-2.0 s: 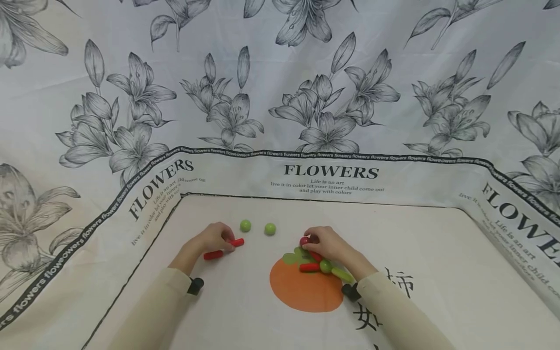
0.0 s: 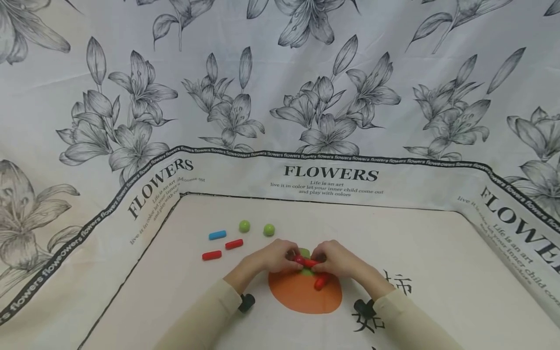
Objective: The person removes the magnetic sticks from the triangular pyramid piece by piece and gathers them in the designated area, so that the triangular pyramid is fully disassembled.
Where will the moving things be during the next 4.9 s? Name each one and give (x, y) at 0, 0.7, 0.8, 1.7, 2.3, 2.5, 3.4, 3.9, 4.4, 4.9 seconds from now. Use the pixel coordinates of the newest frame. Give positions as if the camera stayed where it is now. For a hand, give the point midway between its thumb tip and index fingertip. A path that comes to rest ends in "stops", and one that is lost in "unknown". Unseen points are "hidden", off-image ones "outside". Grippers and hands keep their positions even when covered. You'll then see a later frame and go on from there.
dark red magnetic ball: (297, 259) (284, 244) (282, 240) (276, 233) (270, 238) stops
red magnetic stick: (309, 262) (313, 263) (313, 263) (314, 264) (316, 263) (315, 262) (319, 262) (318, 261) (313, 256) (277, 253)
green magnetic ball: (269, 230) (269, 230) (269, 229) (269, 221) stops
left hand: (310, 263) (294, 247) (293, 243) (284, 230) (305, 260) (318, 263) (326, 266) (324, 264) (319, 260) (285, 255)
right hand: (318, 266) (320, 266) (321, 266) (328, 263) (339, 264) stops

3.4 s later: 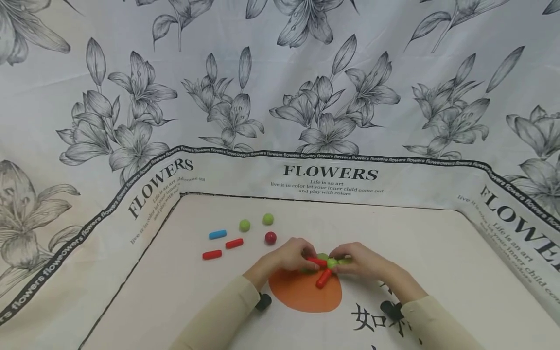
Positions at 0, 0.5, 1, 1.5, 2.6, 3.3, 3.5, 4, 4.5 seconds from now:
red magnetic stick: (318, 262) (318, 260) (312, 256) (276, 252) (247, 246) stops
red magnetic stick: (324, 278) (323, 277) (322, 275) (320, 273) (320, 272) (317, 265) (317, 270) (318, 268) (319, 264)
left hand: (326, 265) (324, 263) (319, 259) (285, 254) (255, 248) (265, 247) (285, 259) (320, 269) (324, 267)

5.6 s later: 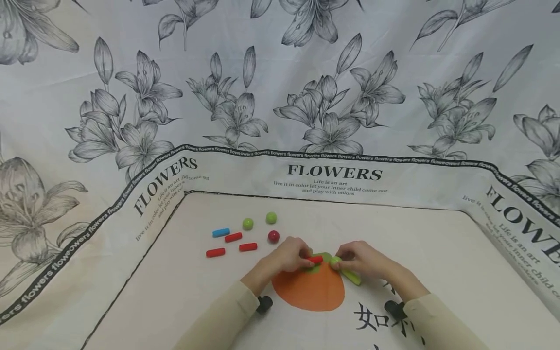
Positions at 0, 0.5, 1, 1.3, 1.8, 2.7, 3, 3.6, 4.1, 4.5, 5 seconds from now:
red magnetic stick: (314, 260) (273, 260) (247, 258) stops
lime green magnetic stick: (351, 276) (351, 277) (351, 277) (350, 278) (333, 276) (324, 266) (322, 264) (322, 262) (319, 264) (297, 261) (238, 271)
left hand: (321, 263) (281, 264) (256, 261) (254, 260) (253, 261) (315, 266) (326, 268) (327, 265) (325, 268) (303, 265) (247, 272)

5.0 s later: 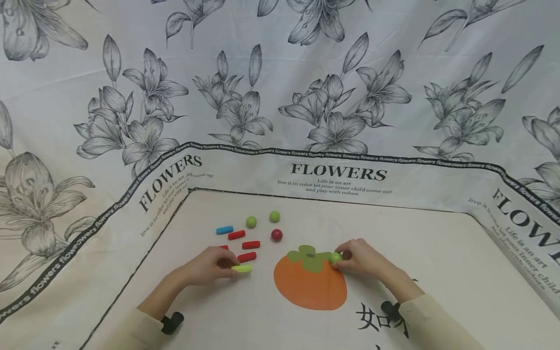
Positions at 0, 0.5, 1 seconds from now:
green magnetic ball: (336, 258) (336, 258) (319, 232)
left hand: (250, 269) (238, 268) (240, 268)
right hand: (341, 263) (341, 262) (326, 234)

